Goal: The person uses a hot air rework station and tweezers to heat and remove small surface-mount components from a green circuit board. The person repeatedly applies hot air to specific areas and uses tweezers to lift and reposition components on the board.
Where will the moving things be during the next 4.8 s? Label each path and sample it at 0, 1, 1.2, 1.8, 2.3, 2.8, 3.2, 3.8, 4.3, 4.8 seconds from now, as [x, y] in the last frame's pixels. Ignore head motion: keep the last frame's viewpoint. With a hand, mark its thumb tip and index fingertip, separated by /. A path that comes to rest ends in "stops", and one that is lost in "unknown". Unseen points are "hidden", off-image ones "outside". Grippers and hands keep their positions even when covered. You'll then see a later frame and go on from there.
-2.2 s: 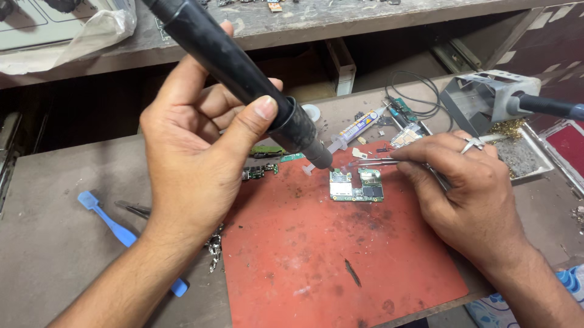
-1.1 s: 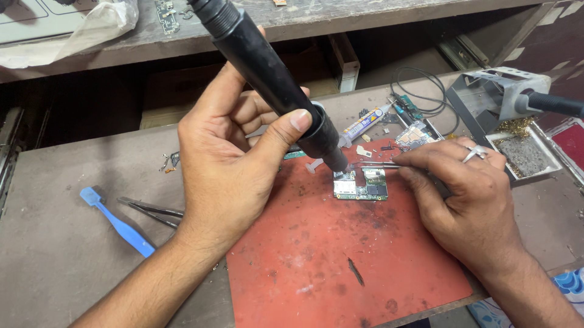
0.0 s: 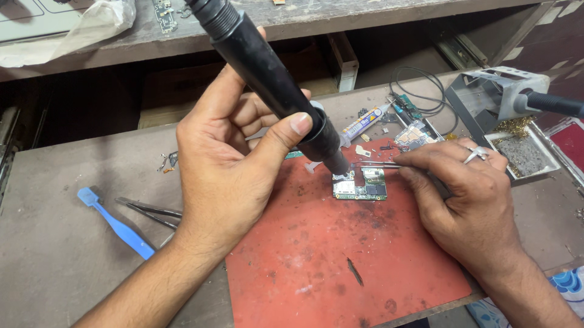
left hand: [300, 128]/[259, 50] [300, 117]/[273, 46] [308, 120]/[269, 41] [300, 125]/[266, 47] [303, 125]/[279, 60] [300, 107]/[262, 33] [298, 110]/[267, 47] [301, 111]/[270, 48] [299, 113]/[269, 51] [295, 114]/[266, 46]
right hand: [406, 171]/[404, 164] [407, 174]/[403, 167] [406, 172]/[403, 165] [407, 174]/[403, 168] [406, 173]/[403, 168] [399, 180]/[399, 174] stops

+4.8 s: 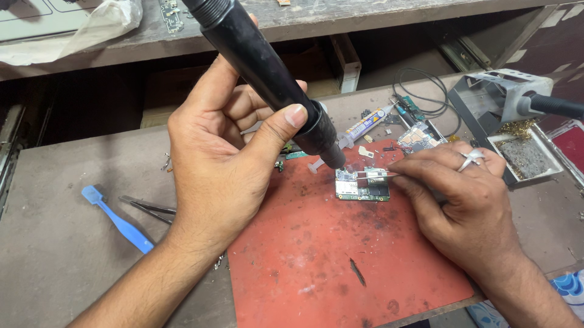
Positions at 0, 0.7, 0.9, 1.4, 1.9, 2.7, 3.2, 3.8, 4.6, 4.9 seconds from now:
left hand: [297, 112]/[268, 43] [305, 114]/[262, 31] [299, 121]/[264, 46] [292, 110]/[248, 25] [293, 109]/[244, 22] [300, 115]/[263, 37] [303, 111]/[260, 25] [300, 114]/[270, 39] [300, 113]/[270, 46] [300, 115]/[266, 39]

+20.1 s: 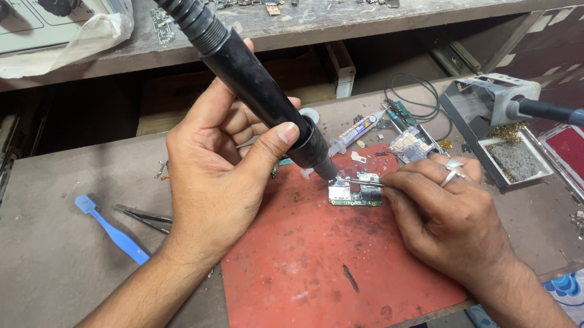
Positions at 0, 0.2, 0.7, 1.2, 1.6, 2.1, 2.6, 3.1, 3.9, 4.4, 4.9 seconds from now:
silver metal tweezers: [384, 186] [383, 185] [382, 187] [381, 189] [383, 186] [382, 186] [382, 187] [419, 173] [397, 183] stops
right hand: [390, 194]/[391, 187] [390, 194]/[391, 187] [389, 195]/[389, 189] [388, 196]/[389, 190] [388, 194]/[389, 187] [388, 195]/[388, 187] [389, 196]/[388, 188] [414, 177]/[417, 156] [394, 184]/[391, 181] stops

